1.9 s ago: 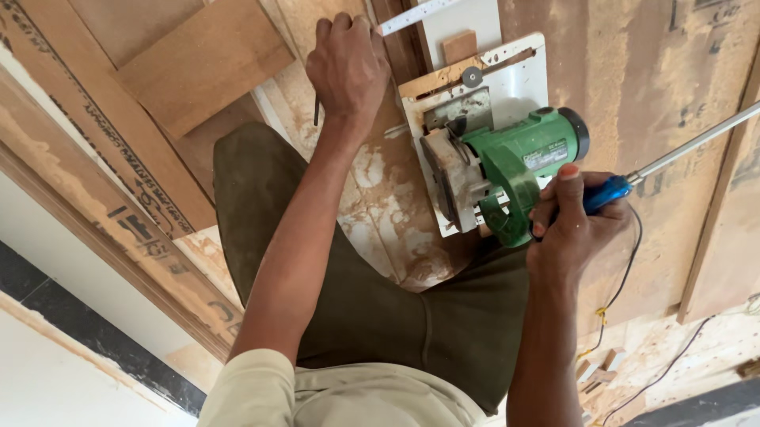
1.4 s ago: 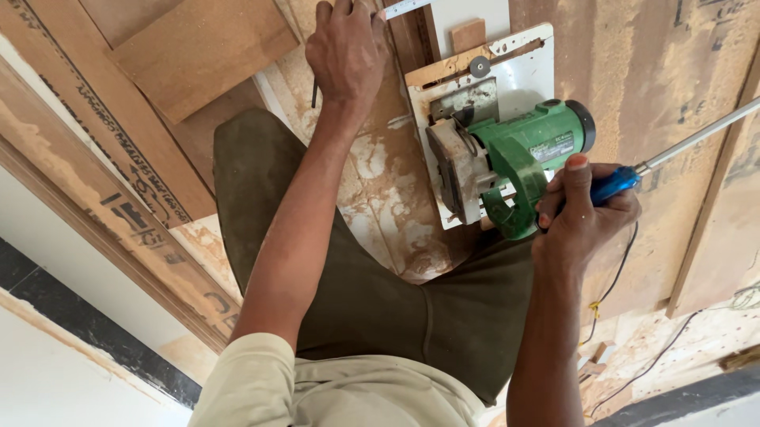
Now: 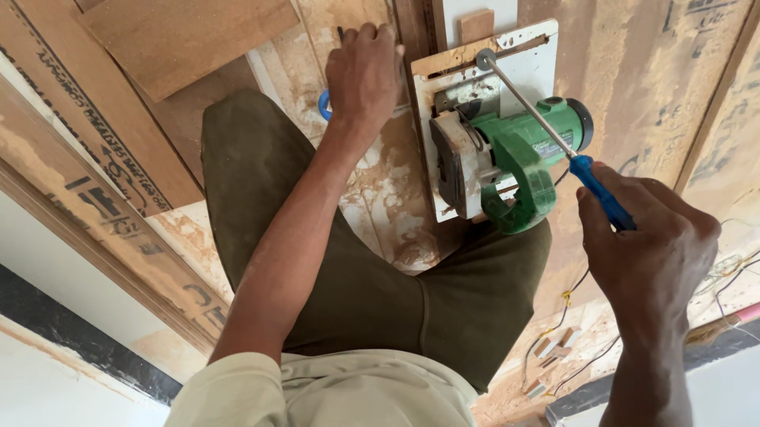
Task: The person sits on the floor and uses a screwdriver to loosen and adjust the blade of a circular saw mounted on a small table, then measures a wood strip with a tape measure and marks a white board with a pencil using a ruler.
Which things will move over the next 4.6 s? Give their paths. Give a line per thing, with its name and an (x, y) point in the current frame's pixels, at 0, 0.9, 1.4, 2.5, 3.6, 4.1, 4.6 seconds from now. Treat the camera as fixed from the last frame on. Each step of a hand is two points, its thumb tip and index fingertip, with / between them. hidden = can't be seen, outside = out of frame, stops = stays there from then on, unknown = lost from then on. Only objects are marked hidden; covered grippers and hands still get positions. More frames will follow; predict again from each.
blue-handled screwdriver: (572, 157) (615, 87) (665, 236) (523, 294) hidden hidden (525, 275)
left hand: (397, 50)/(386, 43) (432, 58)/(431, 59) (425, 60)/(425, 58) (419, 182)/(421, 181) (431, 190)/(432, 186) stops
right hand: (583, 184)/(598, 157) (640, 119)/(650, 94) (691, 276)/(697, 253) (521, 312)/(529, 301) unknown

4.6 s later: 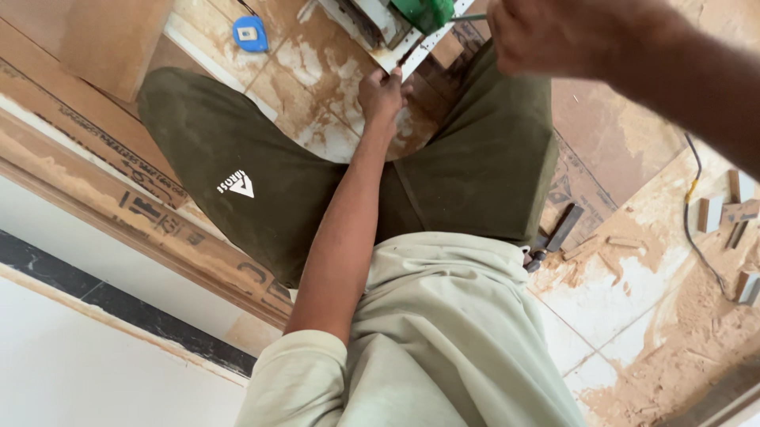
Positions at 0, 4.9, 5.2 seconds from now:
blue tape measure: (249, 33) (249, 33) (266, 28)
green circular saw with white base plate: (398, 14) outside outside
right hand: (549, 4)/(546, 3) (445, 38)/outside (466, 56)/(473, 28)

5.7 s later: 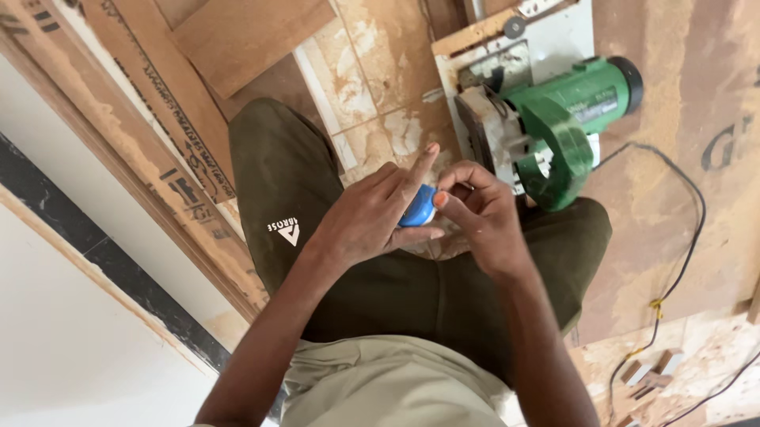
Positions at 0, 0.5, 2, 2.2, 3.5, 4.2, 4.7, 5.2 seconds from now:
blue tape measure: (416, 205) (351, 112) (355, 102) (366, 96) (359, 94) stops
green circular saw with white base plate: (534, 113) (534, 113) (530, 113) (531, 112) (519, 112) stops
left hand: (439, 230)/(432, 147) (366, 101)/(369, 94) (357, 108)/(360, 110) (365, 99)/(371, 100) (355, 103)/(358, 101) stops
right hand: (440, 194)/(438, 183) (615, 94)/(640, 81) (552, 154)/(560, 159) (553, 161)/(554, 160) (544, 160)/(544, 160) stops

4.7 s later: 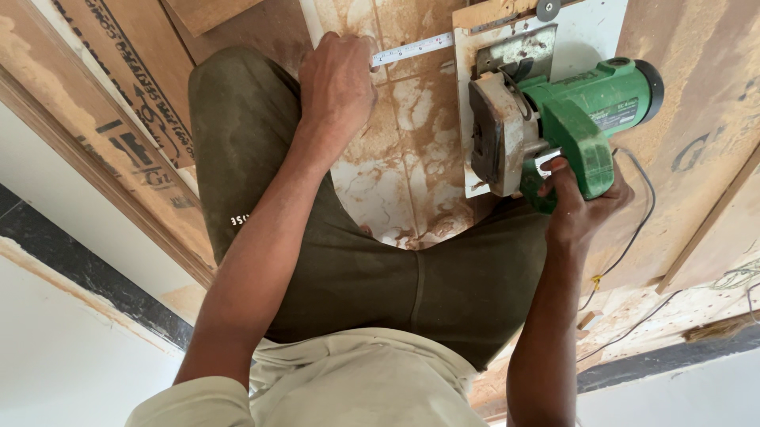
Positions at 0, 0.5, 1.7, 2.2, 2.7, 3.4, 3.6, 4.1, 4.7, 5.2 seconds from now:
blue tape measure: (369, 61) (366, 61) (365, 60) (366, 61) (366, 61) (363, 60) (361, 57) (355, 52) (340, 52) (340, 27)
left hand: (362, 67)/(365, 67) (361, 67)/(364, 66) (361, 65)/(368, 61) (364, 65)/(368, 64) (362, 64)/(369, 63) (359, 64)/(368, 63) (358, 58)/(369, 61) (353, 52)/(361, 54) (346, 49)/(351, 53) (356, 3)/(363, 11)
right hand: (561, 162)/(558, 160) (559, 162)/(559, 160) (558, 161)/(557, 159) (559, 161)/(557, 159) (559, 163)/(558, 158) (641, 229)/(625, 216) (544, 270)/(532, 277) (453, 286)/(450, 293) (453, 278)/(454, 280) (520, 270)/(508, 273)

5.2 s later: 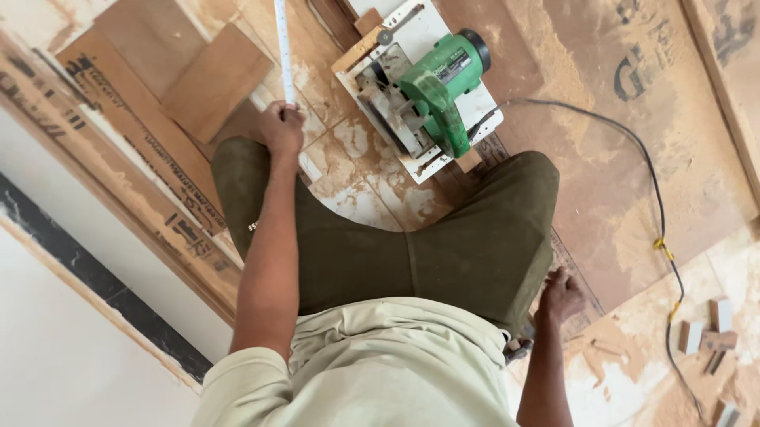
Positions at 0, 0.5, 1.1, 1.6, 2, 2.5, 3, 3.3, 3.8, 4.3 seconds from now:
blue tape measure: (289, 114) (316, 153) (325, 141) (328, 163) (331, 232) (373, 193) (384, 189) (386, 190) stops
left hand: (292, 97)/(300, 100) (307, 115)/(316, 116) (323, 118)/(331, 123) (339, 145)/(342, 152) (338, 228)/(339, 229) (376, 194)/(378, 193) (387, 188)/(388, 188) (388, 189)/(389, 189) stops
right hand: (560, 265)/(552, 274) (545, 194)/(550, 196) (546, 198)/(554, 202) (531, 169)/(529, 166) (525, 176)/(521, 172) (525, 164)/(524, 162) (531, 163)/(528, 161) stops

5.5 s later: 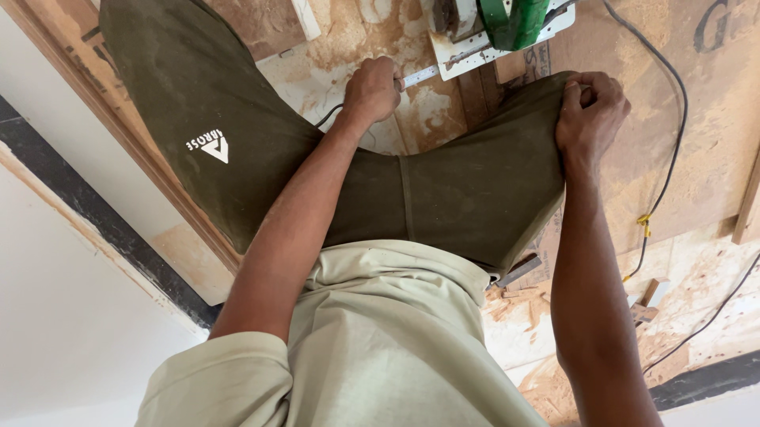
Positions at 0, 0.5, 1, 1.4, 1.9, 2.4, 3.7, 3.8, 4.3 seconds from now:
left hand: (400, 85)/(399, 85) (400, 85)/(398, 86) (401, 85)/(396, 86) (409, 83)/(397, 85) (414, 84)/(397, 83) stops
right hand: (574, 88)/(573, 83) (575, 86)/(573, 83) (574, 86)/(573, 83) (575, 83)/(574, 81) (575, 81)/(576, 81) (574, 81)/(574, 81) (507, 79)/(582, 20) (480, 67)/outside (490, 46)/outside

